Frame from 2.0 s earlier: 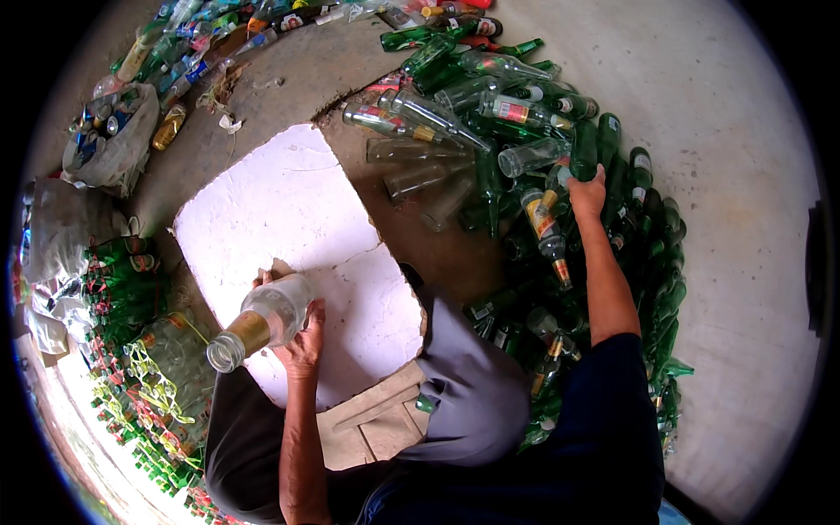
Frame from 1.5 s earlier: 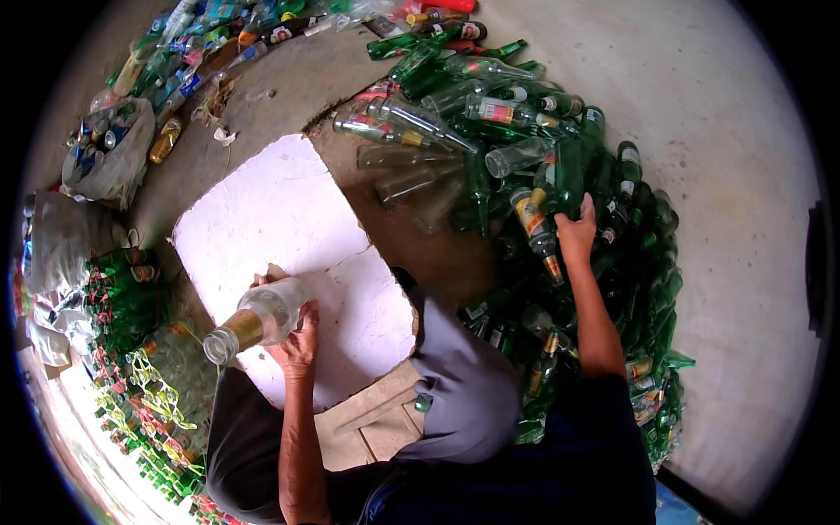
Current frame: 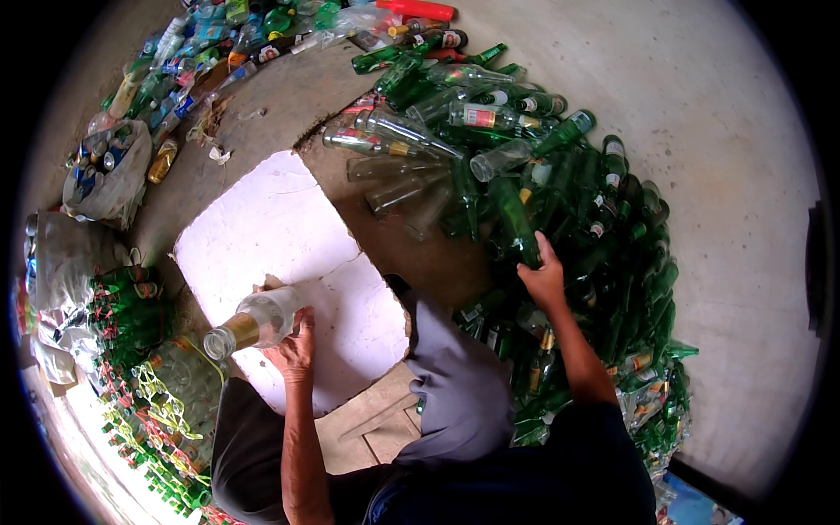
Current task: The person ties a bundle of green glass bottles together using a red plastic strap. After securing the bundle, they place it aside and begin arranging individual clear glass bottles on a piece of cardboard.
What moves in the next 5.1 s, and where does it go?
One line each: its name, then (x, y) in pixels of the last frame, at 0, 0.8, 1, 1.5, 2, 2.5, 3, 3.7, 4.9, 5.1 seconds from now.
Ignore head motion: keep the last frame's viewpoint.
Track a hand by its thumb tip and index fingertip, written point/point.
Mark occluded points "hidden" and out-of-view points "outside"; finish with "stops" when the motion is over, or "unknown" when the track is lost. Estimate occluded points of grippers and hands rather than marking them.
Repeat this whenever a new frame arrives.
clear glass bottle with gold neck label: (260, 319) (257, 317) (256, 321) (258, 319) (259, 321) (259, 331) (262, 342) (275, 332) (270, 323) (275, 319)
green glass bottle: (516, 224) (474, 284) (474, 283) (471, 278) (469, 277) (469, 277) (469, 277) (469, 277) (469, 277) hidden
clear glass bottle: (501, 159) (501, 159) (501, 159) (501, 159) (501, 159) (502, 159) (503, 161) (496, 170) (454, 190) (429, 179)
right hand: (521, 264)/(538, 230) (500, 306)/(490, 276) (500, 293)/(495, 275) (482, 287)/(486, 267) (491, 256)/(497, 256) (492, 158)/(494, 171) (487, 150)/(494, 163) (487, 159)/(486, 169) (439, 216)/(441, 217) (410, 224)/(416, 206)

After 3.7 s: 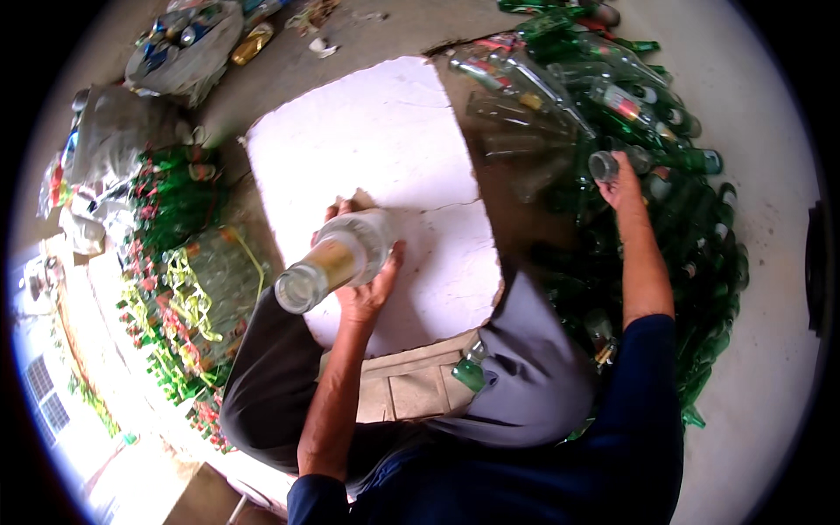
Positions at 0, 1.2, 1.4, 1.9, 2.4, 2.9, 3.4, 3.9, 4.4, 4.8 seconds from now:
clear glass bottle with gold neck label: (344, 255) (344, 250) (346, 248) (349, 250) (351, 246) (353, 235) (348, 246) (299, 182) (283, 165) (286, 163)
clear glass bottle: (618, 163) (586, 169) (575, 150) (492, 146) (447, 164) (424, 171) (428, 169) (436, 172) (420, 162) (372, 119)
left hand: (400, 246)/(346, 206) (400, 245)/(348, 205) (401, 243)/(350, 206) (408, 243)/(365, 208) (407, 240)/(363, 201) (402, 234)/(378, 217) (401, 238)/(362, 204) (367, 197)/(339, 175) (357, 187)/(321, 169) (360, 188)/(326, 167)
right hand: (612, 148)/(606, 156) (557, 187)/(557, 189) (533, 186)/(542, 169) (451, 193)/(463, 148) (434, 198)/(442, 160) (422, 211)/(434, 160) (415, 207)/(436, 165) (419, 212)/(437, 170) (416, 204)/(426, 157) (384, 173)/(395, 132)

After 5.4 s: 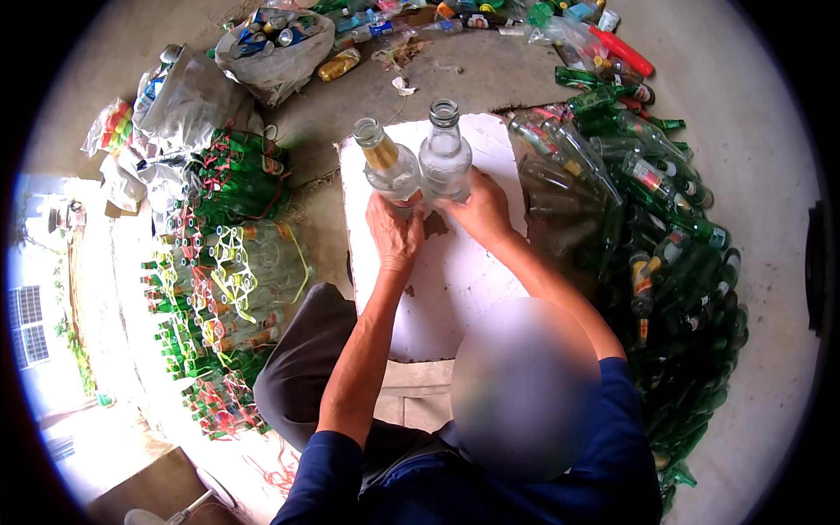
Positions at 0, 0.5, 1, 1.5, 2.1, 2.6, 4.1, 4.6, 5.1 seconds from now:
clear glass bottle: (587, 157) (587, 157) (587, 157) (587, 157) (587, 157) (584, 159) (581, 176) (589, 204) (504, 240)
left hand: (422, 207)/(395, 189) (419, 207)/(375, 186) (441, 249)/(413, 220) (451, 253)/(445, 219) (454, 254)/(446, 224) (455, 261)/(448, 229) (466, 256)/(455, 225) (472, 274)/(457, 233) (484, 304)/(479, 265)
right hand: (439, 203)/(453, 168) (433, 201)/(453, 165) (432, 203)/(450, 163) (454, 204)/(462, 168) (583, 209)/(587, 201) (607, 207)/(621, 196) (618, 185)/(614, 196) (637, 193)/(634, 205) (569, 207)/(580, 206)

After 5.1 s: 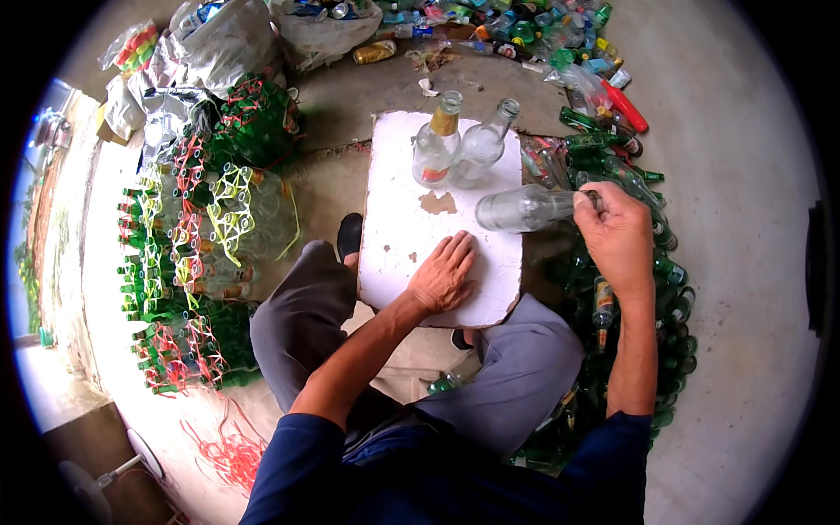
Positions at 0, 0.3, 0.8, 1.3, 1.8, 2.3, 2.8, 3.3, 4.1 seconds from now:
clear glass bottle: (532, 207) (472, 201) (444, 184) stops
clear glass bottle: (539, 220) (539, 220) (539, 220) (539, 220) (539, 220) (539, 220) (539, 220) (533, 220) (528, 240)
right hand: (578, 197)/(584, 199) (502, 185)/(517, 184) (456, 163)/(481, 166) (447, 158)/(469, 156) (450, 192)/(466, 173) (525, 215)/(529, 219) (519, 245)/(523, 237) (517, 230)/(519, 213) (495, 251)/(495, 239)

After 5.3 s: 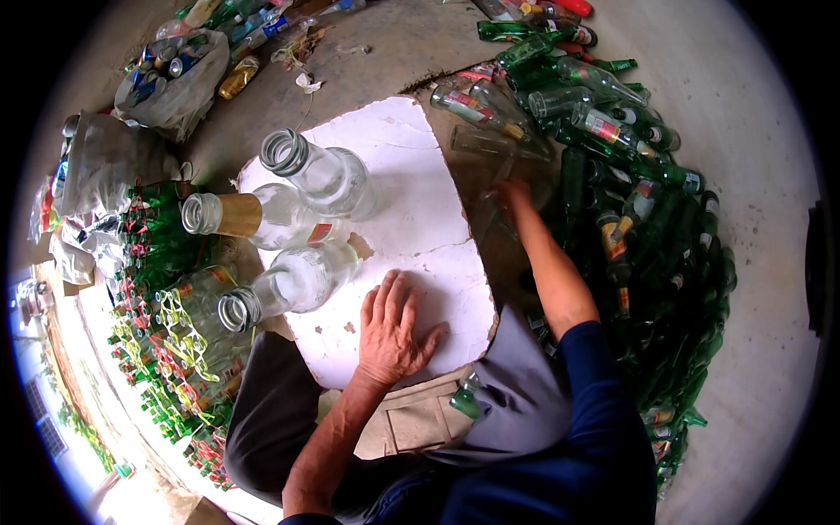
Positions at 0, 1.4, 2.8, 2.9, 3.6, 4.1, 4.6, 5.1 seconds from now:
clear glass bottle: (492, 201) (390, 277) (356, 250) (357, 249) (349, 249) stops
right hand: (488, 187)/(491, 189) (439, 224)/(462, 194) (389, 261)/(392, 228) (389, 261)/(392, 228) (498, 205)/(498, 198) (512, 218)/(516, 232) (509, 214)/(508, 226) (509, 215)/(503, 225)

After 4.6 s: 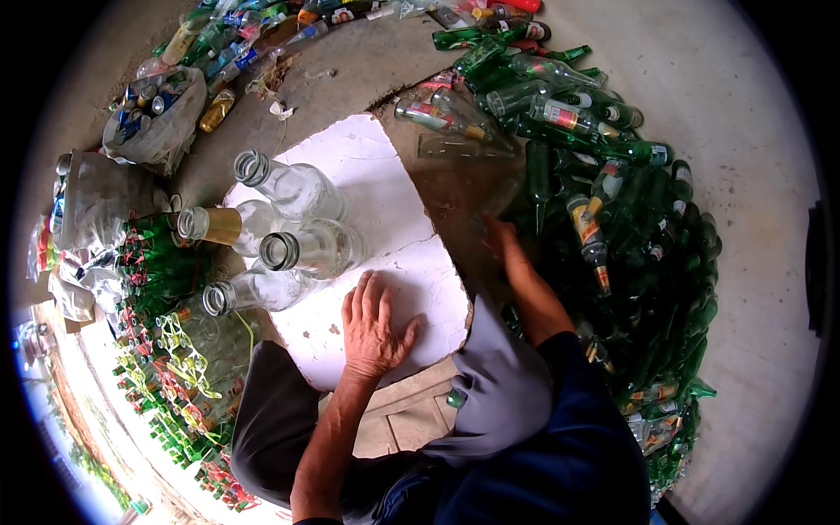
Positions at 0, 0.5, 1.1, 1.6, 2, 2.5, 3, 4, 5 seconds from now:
clear glass bottle: (491, 210) (490, 214) (482, 225) (485, 216) (485, 206) (494, 174) (452, 171) (378, 152) (380, 143)
right hand: (483, 213)/(484, 226) (483, 214)/(478, 224) (469, 230)/(472, 237) (473, 216)/(478, 229) (474, 219)/(490, 214) (472, 205)/(498, 180) (427, 216)/(447, 171) (378, 206)/(385, 171) (375, 208)/(389, 187)

